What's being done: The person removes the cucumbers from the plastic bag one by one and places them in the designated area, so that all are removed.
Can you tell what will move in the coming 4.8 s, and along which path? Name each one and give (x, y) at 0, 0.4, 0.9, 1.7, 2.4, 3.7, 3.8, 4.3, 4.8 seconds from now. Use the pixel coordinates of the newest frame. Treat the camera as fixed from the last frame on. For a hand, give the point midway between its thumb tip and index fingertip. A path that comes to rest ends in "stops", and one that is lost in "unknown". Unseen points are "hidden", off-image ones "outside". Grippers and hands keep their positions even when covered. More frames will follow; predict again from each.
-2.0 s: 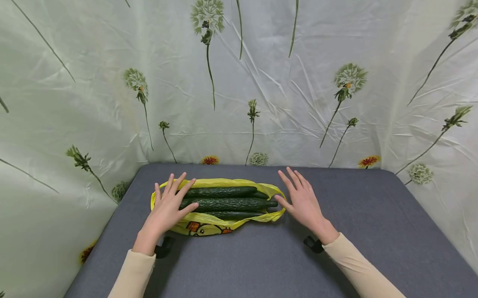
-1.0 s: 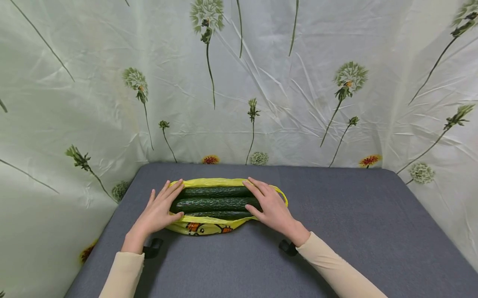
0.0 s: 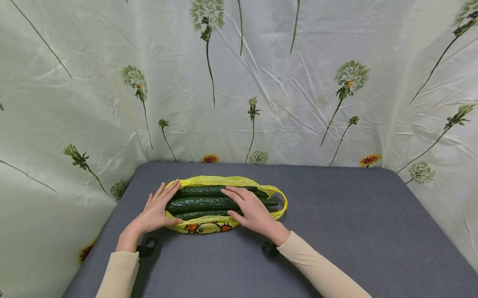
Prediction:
long dark green cucumber: (221, 204) (221, 204) (220, 203) (219, 203) (219, 202) (243, 196) (246, 195) (259, 191) (266, 191)
right hand: (222, 203) (215, 204) (211, 205) (211, 203) (213, 202) (240, 196) (242, 195) (255, 192) (259, 191)

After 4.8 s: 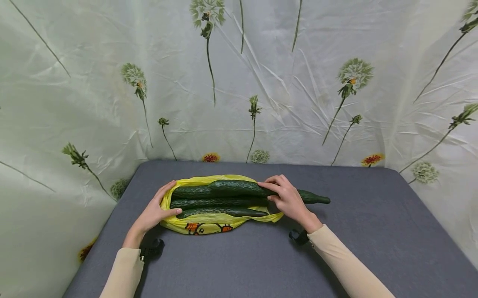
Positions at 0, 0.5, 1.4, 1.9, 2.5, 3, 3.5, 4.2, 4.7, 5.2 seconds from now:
long dark green cucumber: (267, 191) (271, 187) (288, 180) (295, 178) (301, 177) (306, 175) (311, 173) (316, 173) stops
right hand: (260, 191) (265, 188) (280, 181) (286, 179) (292, 177) (297, 175) (301, 172) (307, 171) (309, 170) (310, 168)

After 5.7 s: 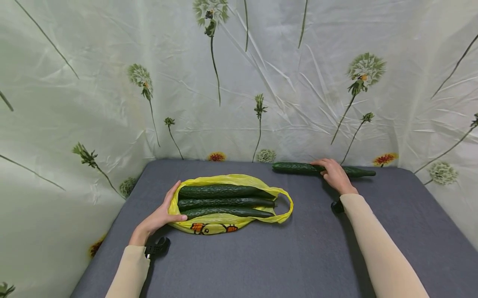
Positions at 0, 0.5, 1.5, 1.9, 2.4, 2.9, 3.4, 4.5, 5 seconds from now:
right hand: (319, 168) (317, 170) (316, 169) (313, 168) (305, 170) (291, 175) (275, 180) (237, 192) (225, 192)

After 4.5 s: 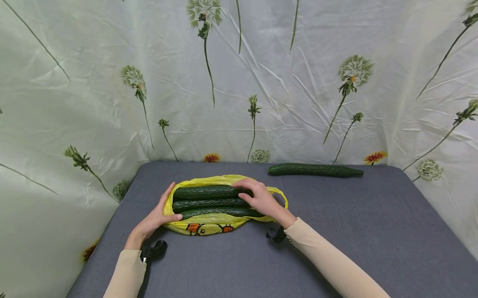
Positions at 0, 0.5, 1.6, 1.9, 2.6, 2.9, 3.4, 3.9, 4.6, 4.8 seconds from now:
shorter dark green cucumber: (219, 192) (219, 192) (219, 193) (218, 193) (218, 195) (219, 194) (220, 192) (227, 189) (237, 187) (242, 187)
right hand: (232, 192) (221, 193) (213, 195) (213, 195) (212, 196) (214, 194) (218, 192) (225, 189) (236, 188) (240, 188)

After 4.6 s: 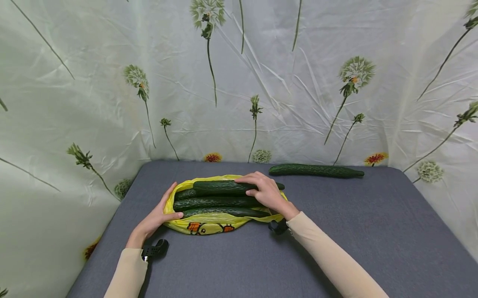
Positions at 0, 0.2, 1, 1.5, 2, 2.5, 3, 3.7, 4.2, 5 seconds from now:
shorter dark green cucumber: (238, 187) (243, 187) (261, 189) (271, 187) (281, 185) (291, 186) (303, 185) (314, 184) (317, 183) (318, 181)
right hand: (238, 187) (242, 187) (261, 189) (271, 189) (281, 187) (292, 187) (303, 186) (314, 185) (318, 184) (322, 182)

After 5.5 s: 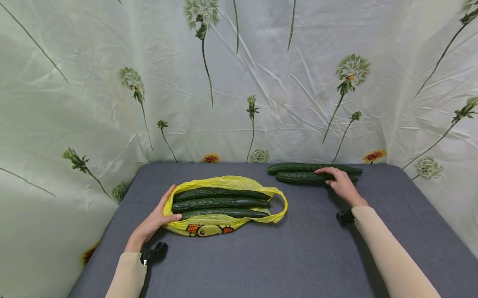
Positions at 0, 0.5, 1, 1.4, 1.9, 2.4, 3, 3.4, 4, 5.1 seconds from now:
right hand: (322, 178) (323, 176) (323, 178) (323, 178) (318, 177) (307, 177) (293, 178) (280, 181) (264, 187) (226, 203)

